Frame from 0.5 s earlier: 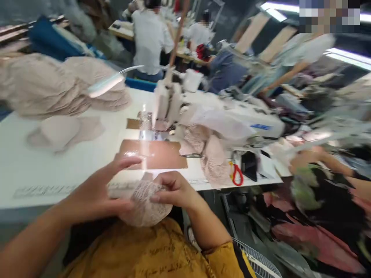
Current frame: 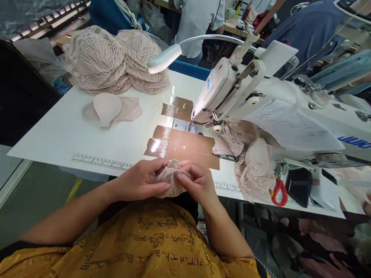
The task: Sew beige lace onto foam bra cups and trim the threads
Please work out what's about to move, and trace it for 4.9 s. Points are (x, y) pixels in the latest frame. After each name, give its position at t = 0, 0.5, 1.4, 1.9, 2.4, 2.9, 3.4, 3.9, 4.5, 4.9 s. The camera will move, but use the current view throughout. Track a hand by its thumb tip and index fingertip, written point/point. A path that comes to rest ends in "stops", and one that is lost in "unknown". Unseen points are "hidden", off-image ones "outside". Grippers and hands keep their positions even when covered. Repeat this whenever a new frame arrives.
beige lace bra cup with foam pad: (170, 181) (164, 176) (174, 181) (174, 183) (176, 180) (179, 183) (170, 177) (163, 131) (169, 146) (168, 139)
left hand: (168, 186)/(175, 174) (139, 162)/(144, 165) (172, 171)/(175, 169) (173, 172)/(167, 178) (173, 166)/(172, 175) (180, 179)/(175, 169) (181, 155)/(175, 160) (185, 132)/(181, 138) (187, 138)/(188, 140) (184, 134)/(189, 132)
right hand: (175, 174)/(176, 178) (183, 168)/(187, 174) (178, 167)/(180, 172) (179, 168)/(181, 175) (190, 162)/(185, 158) (181, 167)/(185, 172) (184, 157)/(184, 160) (200, 140)/(195, 141) (193, 142)/(185, 142) (195, 139)/(187, 135)

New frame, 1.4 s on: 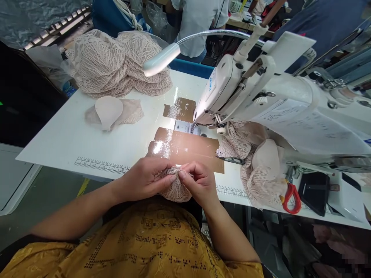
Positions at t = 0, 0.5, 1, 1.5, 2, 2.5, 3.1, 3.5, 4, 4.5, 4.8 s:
beige lace bra cup with foam pad: (176, 185) (177, 187) (178, 185) (181, 188) (171, 181) (165, 133) (171, 148) (171, 140) (171, 135) (173, 130) (162, 131)
left hand: (173, 177)/(176, 175) (174, 178)/(168, 183) (174, 172)/(173, 180) (181, 186)/(176, 174) (182, 160)/(176, 164) (188, 134)/(184, 140) (189, 141)/(190, 143) (187, 136)/(192, 134) (185, 133)/(193, 130) (186, 134)/(191, 125) (170, 142)/(174, 127)
right hand: (179, 172)/(181, 178) (180, 173)/(183, 180) (192, 167)/(187, 162) (182, 173)/(186, 177) (185, 162)/(186, 165) (203, 142)/(198, 144) (196, 145)/(188, 144) (199, 141)/(190, 137) (197, 142)/(190, 135) stops

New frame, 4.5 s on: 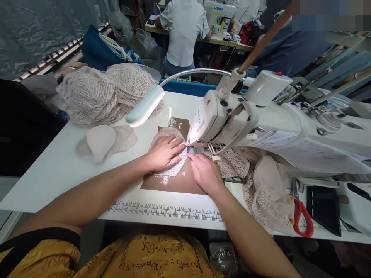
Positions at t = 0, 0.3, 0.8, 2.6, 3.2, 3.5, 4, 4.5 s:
beige lace bra cup with foam pad: (168, 151) (157, 155) (150, 161) (95, 160) (98, 161) stops
beige lace bra cup with foam pad: (106, 142) (106, 142) (101, 142) (256, 214) (170, 216) (175, 224) (173, 209) (165, 207)
left hand: (181, 158)/(186, 147) (165, 169)/(168, 152) (84, 161)/(84, 148) (135, 193)/(137, 162) (152, 231)/(175, 196) (152, 219)/(161, 176) (152, 208)/(159, 202) (168, 229)/(175, 209)
right hand: (193, 162)/(187, 154) (192, 162)/(187, 156) (191, 164)/(187, 159) (197, 224)/(192, 223) (177, 205)/(176, 198) (181, 217)/(180, 204) (195, 200)/(183, 188) (187, 195)/(186, 197)

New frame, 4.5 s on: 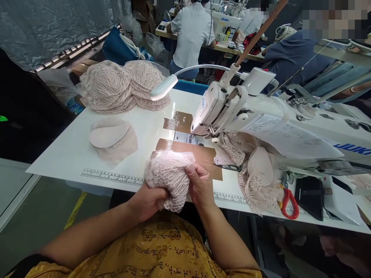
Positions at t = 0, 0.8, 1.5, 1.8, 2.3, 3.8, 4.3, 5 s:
beige lace bra cup with foam pad: (170, 178) (170, 192) (171, 195) (174, 196) (183, 187) (175, 170) (168, 145) (171, 147)
left hand: (173, 192)/(179, 179) (168, 182)/(176, 170) (175, 178)/(168, 184) (177, 180)/(176, 186) (163, 169)/(179, 172) (175, 144)/(169, 149) (182, 149)/(183, 155) (188, 148)/(190, 146)
right hand: (190, 165)/(189, 170) (179, 176)/(177, 180) (176, 173)/(181, 180) (180, 173)/(181, 177) (207, 166)/(203, 169) (194, 156)/(191, 156) (199, 151)/(192, 149) (195, 154)/(187, 150)

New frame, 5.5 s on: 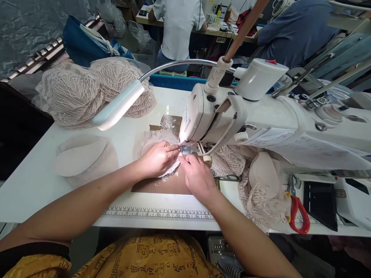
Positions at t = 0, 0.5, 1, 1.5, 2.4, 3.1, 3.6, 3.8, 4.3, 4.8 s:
beige lace bra cup with foam pad: (159, 154) (160, 149) (160, 193) (162, 188) (159, 169) (155, 168) stops
left hand: (176, 158)/(181, 152) (170, 154)/(177, 148) (163, 186)/(176, 190) (171, 167)/(179, 158) (166, 156)/(177, 151) (171, 172)/(171, 173) (170, 179)/(179, 174) (170, 179)/(179, 174) (169, 175)/(180, 169) (167, 173)/(179, 165)
right hand: (188, 166)/(178, 157) (188, 166)/(179, 158) (188, 169)/(178, 167) (187, 168)/(179, 159) (191, 164)/(182, 159) (190, 183)/(180, 179) (191, 185)/(179, 178) (191, 185)/(180, 178) (190, 181)/(180, 174) (190, 180)/(181, 175)

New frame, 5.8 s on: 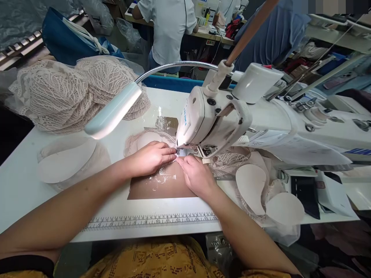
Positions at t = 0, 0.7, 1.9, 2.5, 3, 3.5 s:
beige lace bra cup with foam pad: (151, 151) (151, 149) (156, 171) (157, 164) (158, 156) (157, 152)
left hand: (167, 160)/(177, 158) (164, 154)/(170, 149) (170, 166)/(178, 159) (171, 168)/(178, 161) (171, 164)/(179, 159) (171, 159)/(177, 154)

